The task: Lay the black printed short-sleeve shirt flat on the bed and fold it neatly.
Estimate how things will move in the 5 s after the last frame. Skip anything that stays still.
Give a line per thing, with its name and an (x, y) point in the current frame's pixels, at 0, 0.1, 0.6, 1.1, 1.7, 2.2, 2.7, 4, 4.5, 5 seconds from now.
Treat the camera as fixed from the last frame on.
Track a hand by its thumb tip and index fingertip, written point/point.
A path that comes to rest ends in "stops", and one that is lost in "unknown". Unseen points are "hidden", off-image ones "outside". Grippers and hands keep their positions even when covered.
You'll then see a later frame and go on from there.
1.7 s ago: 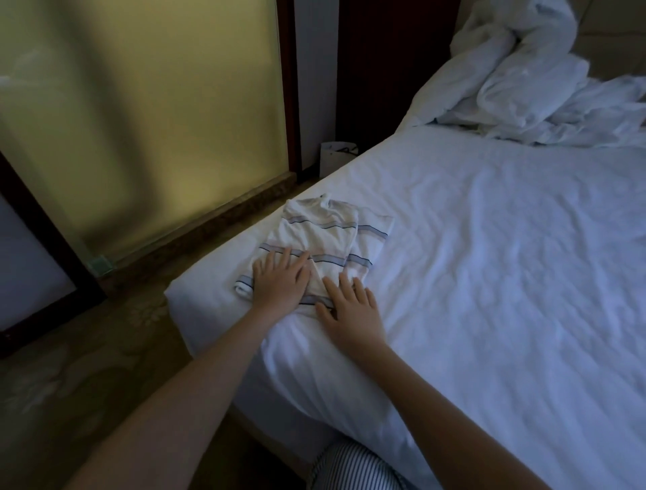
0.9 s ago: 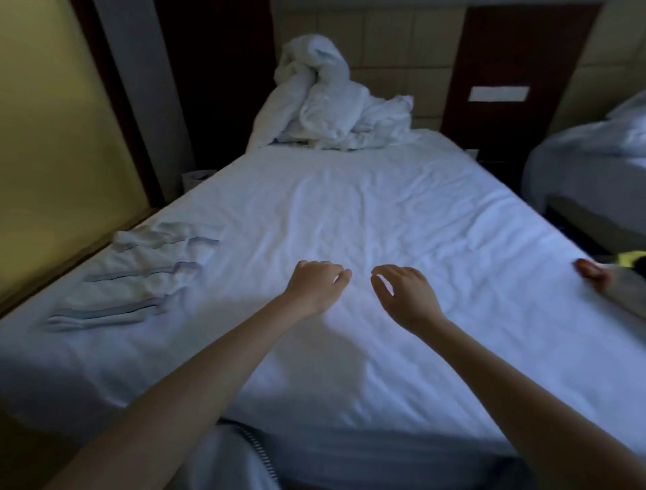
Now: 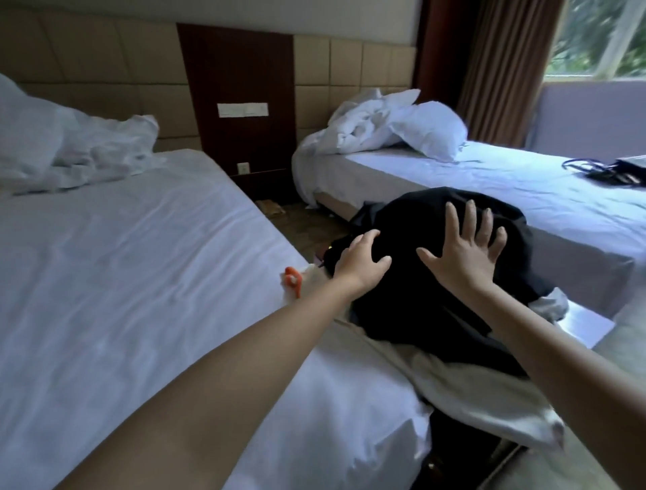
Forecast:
black printed short-sleeve shirt: (429, 278) (429, 278) (439, 258) (442, 261) (437, 283) (431, 291) (388, 331) (224, 371) (105, 337) (83, 402)
blue-gray garment: hidden hidden hidden hidden hidden (426, 199) (426, 199) (227, 302) (286, 281) (236, 324)
left hand: (389, 253)/(377, 228) (398, 257)/(381, 231) (397, 266)/(385, 263) (409, 265)/(410, 278) (357, 301)/(348, 314) (357, 271)/(354, 269) (228, 319)/(232, 329) (145, 367)/(160, 358) outside (53, 388)/(22, 397)
right hand: (420, 252)/(447, 212) (427, 259)/(445, 242) (419, 292)/(433, 279) (413, 314)/(427, 324) (381, 315)/(382, 285) (389, 337)/(387, 325) (287, 326)/(305, 329) (222, 299)/(228, 297) (304, 255)/(320, 246) (182, 324)/(196, 285)

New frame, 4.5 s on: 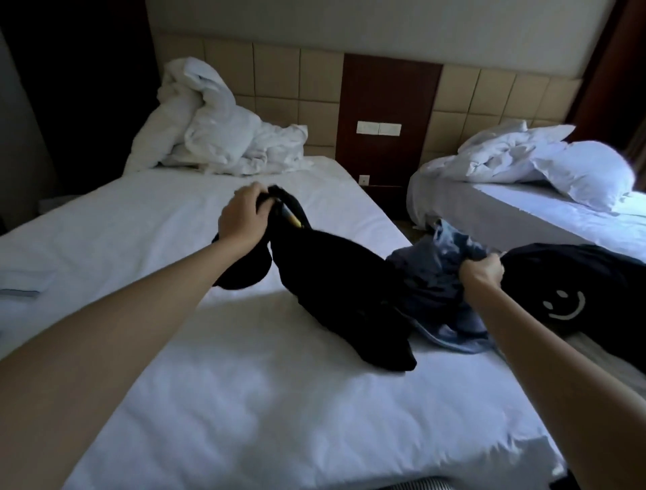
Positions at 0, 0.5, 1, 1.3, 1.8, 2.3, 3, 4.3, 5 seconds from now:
black printed short-sleeve shirt: (328, 283) (312, 319) (263, 324) (138, 337) (128, 344) (164, 299) (173, 310) (204, 346) (211, 148)
blue-gray garment: (444, 283) (443, 296) (408, 312) stops
left hand: (268, 195)/(264, 196) (287, 306)/(269, 306) (204, 259)/(215, 260) (43, 253)/(62, 251) (98, 202)/(126, 197) (38, 191)/(49, 190) (103, 241)/(117, 237) (156, 326)/(158, 319) (125, 133)/(127, 122)
right hand: (467, 265)/(480, 262) (364, 292)/(374, 266) (275, 295)/(261, 274) (217, 263)/(219, 268) (135, 299)/(130, 245) (242, 214)/(249, 219) (281, 225)/(270, 221) (293, 290)/(303, 284) (305, 139)/(297, 121)

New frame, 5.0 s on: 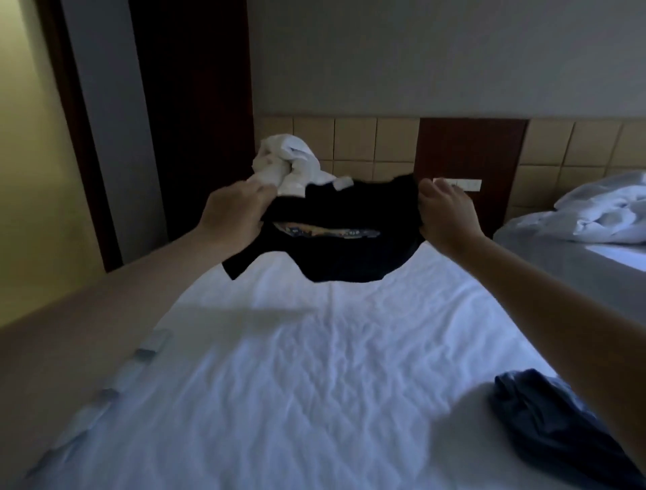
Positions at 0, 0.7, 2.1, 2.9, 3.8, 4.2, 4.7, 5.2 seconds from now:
black printed short-sleeve shirt: (333, 227) (325, 400) outside outside outside outside outside outside
left hand: (257, 215)/(262, 205) (263, 472)/(271, 436) outside outside outside/(247, 483) outside (240, 453)/(224, 459) (218, 435)/(199, 418)
right hand: (430, 216)/(421, 198) (422, 463)/(410, 450) outside outside outside outside outside outside

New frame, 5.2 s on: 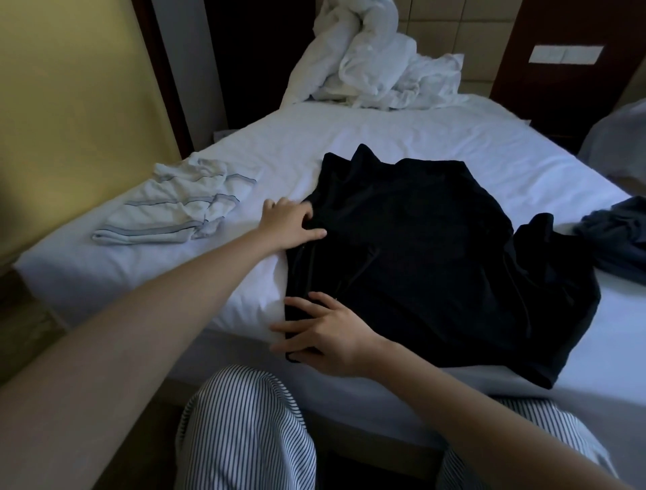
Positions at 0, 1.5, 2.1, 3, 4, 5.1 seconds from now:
black printed short-sleeve shirt: (419, 263) (461, 282) (434, 272) (411, 270) (417, 272) (416, 255)
left hand: (327, 225)/(308, 216) (579, 230)/(579, 225) (401, 239)/(419, 229) (450, 235)/(431, 242) (453, 288)/(460, 269) (317, 305)/(335, 291)
right hand: (290, 352)/(273, 347) outside (515, 313)/(512, 263) (528, 320)/(521, 291) (552, 381)/(512, 308) (542, 357)/(519, 334)

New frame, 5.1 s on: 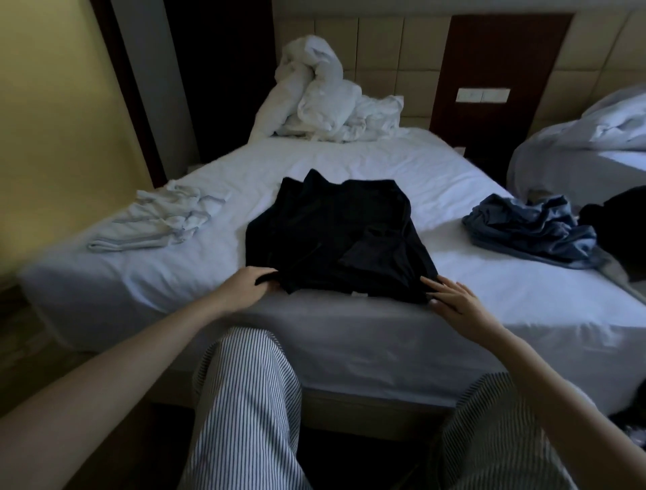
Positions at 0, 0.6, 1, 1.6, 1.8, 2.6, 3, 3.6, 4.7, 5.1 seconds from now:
black printed short-sleeve shirt: (338, 237) (343, 248) (339, 231) (339, 256) (339, 258) (334, 223) (337, 229) (344, 229) (345, 226) (320, 199)
left hand: (270, 279)/(284, 269) (271, 236)/(270, 247) (282, 181)/(280, 183) (287, 192)/(288, 193) (278, 197)/(267, 196) (327, 205)/(329, 202) (298, 224)/(294, 214) (327, 205)/(322, 200) (336, 208)/(334, 213) (298, 142)/(303, 146)
right hand: (425, 299)/(415, 289) (446, 228)/(450, 247) (408, 172)/(408, 186) (382, 198)/(382, 198) (381, 199)/(388, 196) (368, 179)/(371, 177) (381, 229)/(385, 217) (330, 238)/(327, 245) (329, 242)/(329, 246) (380, 193)/(379, 193)

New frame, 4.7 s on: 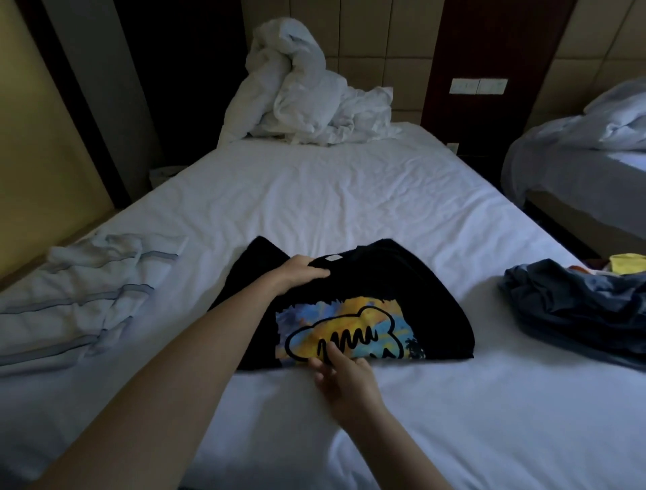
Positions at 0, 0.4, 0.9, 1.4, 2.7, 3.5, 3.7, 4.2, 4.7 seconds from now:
black printed short-sleeve shirt: (343, 305) (308, 290) (322, 203) (324, 306) (324, 305) (314, 310) (316, 308) (317, 304) (279, 328)
left hand: (329, 269)/(326, 272) (271, 198)/(279, 204) (257, 176)/(259, 161) (251, 336)/(236, 342) (264, 272)/(261, 275) (318, 289)/(322, 270) (298, 283)/(293, 265) (259, 316)/(246, 294) (224, 285)/(227, 261)
right hand: (324, 346)/(323, 351) (398, 278)/(398, 284) (435, 175)/(428, 186) (423, 329)/(415, 351) (383, 256)/(383, 263) (324, 298)/(318, 274) (331, 290)/(326, 275) (372, 324)/(382, 298) (305, 349)/(317, 352)

